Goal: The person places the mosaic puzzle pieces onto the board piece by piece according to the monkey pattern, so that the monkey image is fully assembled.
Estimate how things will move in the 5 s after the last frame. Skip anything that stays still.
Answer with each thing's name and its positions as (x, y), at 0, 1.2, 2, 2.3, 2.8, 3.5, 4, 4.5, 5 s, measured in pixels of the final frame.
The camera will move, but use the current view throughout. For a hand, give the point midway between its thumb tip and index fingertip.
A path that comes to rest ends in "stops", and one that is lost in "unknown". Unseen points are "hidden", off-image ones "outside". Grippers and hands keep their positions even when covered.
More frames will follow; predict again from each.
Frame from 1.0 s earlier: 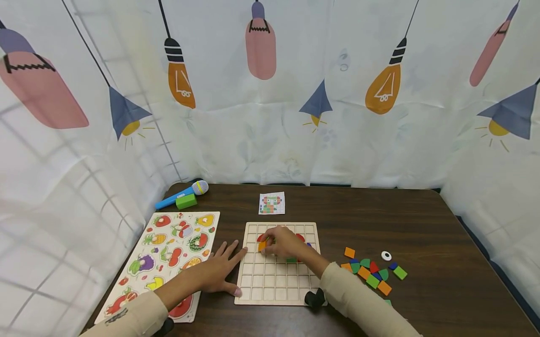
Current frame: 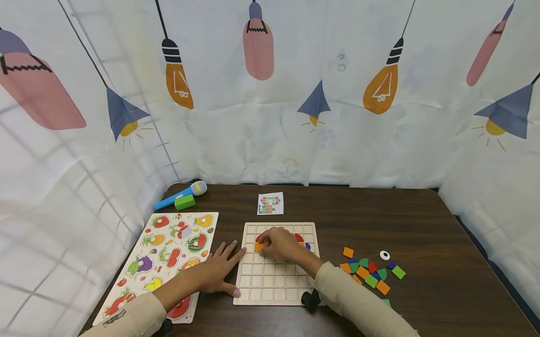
blue semicircle tile: (353, 261) hidden (353, 260) (354, 259) (355, 257) (348, 247) (302, 243) (270, 239) (254, 244)
right hand: (250, 251) (329, 256) (345, 258) (346, 258) (347, 261) (338, 251) (293, 247) (259, 244) (243, 248)

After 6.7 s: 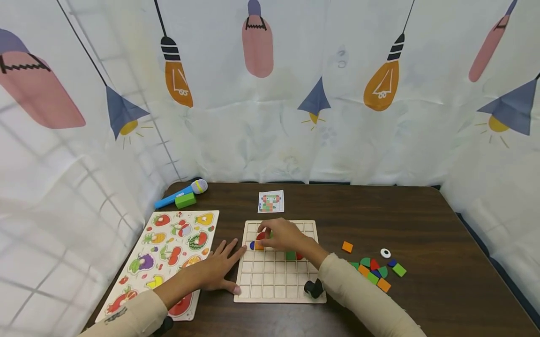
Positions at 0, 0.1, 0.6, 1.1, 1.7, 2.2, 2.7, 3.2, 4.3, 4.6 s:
red quarter-circle tile: (374, 265) (374, 265) (374, 265) (374, 265) (373, 261) (374, 262) (374, 261) (374, 260) (285, 251) (271, 251)
right hand: (249, 241) (254, 240) (301, 240) (356, 263) (363, 266) (367, 267) (367, 269) (362, 265) (276, 255) (262, 257)

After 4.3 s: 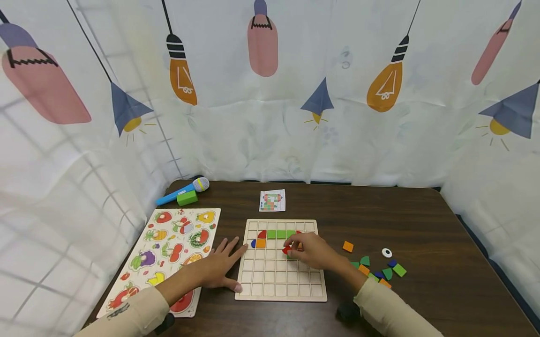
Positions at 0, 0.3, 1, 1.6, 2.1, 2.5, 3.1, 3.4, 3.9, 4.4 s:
red quarter-circle tile: (287, 250) (273, 250) (263, 253) stops
right hand: (278, 253) (263, 255) (256, 259) (254, 257) (255, 257) (276, 247) (329, 249) (340, 262) (354, 274) (364, 282)

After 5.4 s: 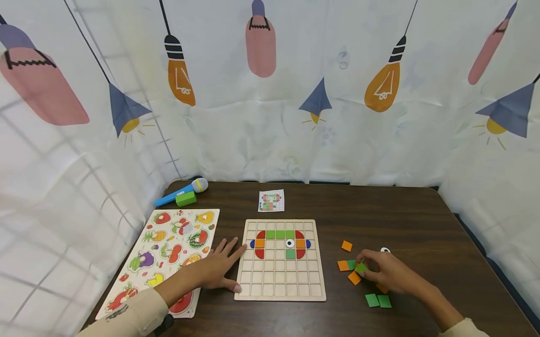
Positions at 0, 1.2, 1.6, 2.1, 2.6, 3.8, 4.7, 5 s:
light green square tile: (361, 269) (275, 253) (269, 253) stops
round white eye piece: (386, 250) (386, 250) (386, 250) (386, 250) (386, 250) (385, 251) (380, 249) (361, 243)
right hand: (350, 273) (265, 257) (261, 258) (261, 258) (284, 251) (379, 256) (367, 253) (349, 249)

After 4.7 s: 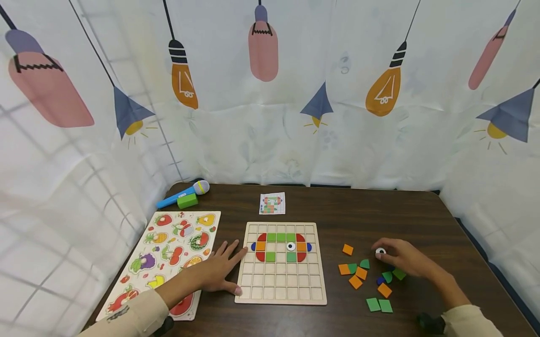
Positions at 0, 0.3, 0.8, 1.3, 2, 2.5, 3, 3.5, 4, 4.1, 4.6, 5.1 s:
round white eye piece: (381, 253) (362, 246) (324, 239) (295, 241) (275, 245) (271, 246) stops
right hand: (368, 256) (350, 253) (313, 244) (285, 244) (265, 246) (262, 248) (263, 249) (269, 242) (311, 239) (319, 244) (338, 252) (340, 253)

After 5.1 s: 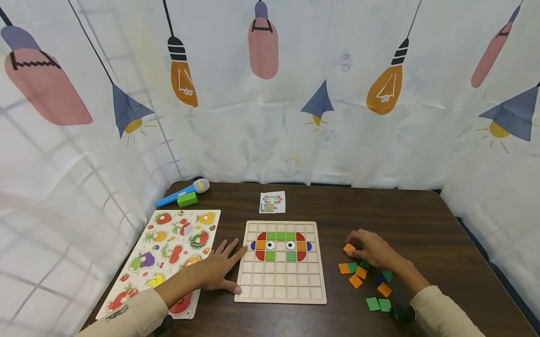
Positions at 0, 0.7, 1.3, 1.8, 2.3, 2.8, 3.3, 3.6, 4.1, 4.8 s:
orange square tile: (348, 248) (331, 252) (300, 263) (275, 267) (270, 267) stops
right hand: (340, 252) (320, 257) (293, 267) (268, 272) (263, 273) (264, 271) (264, 270) (278, 267) (323, 268) (334, 272)

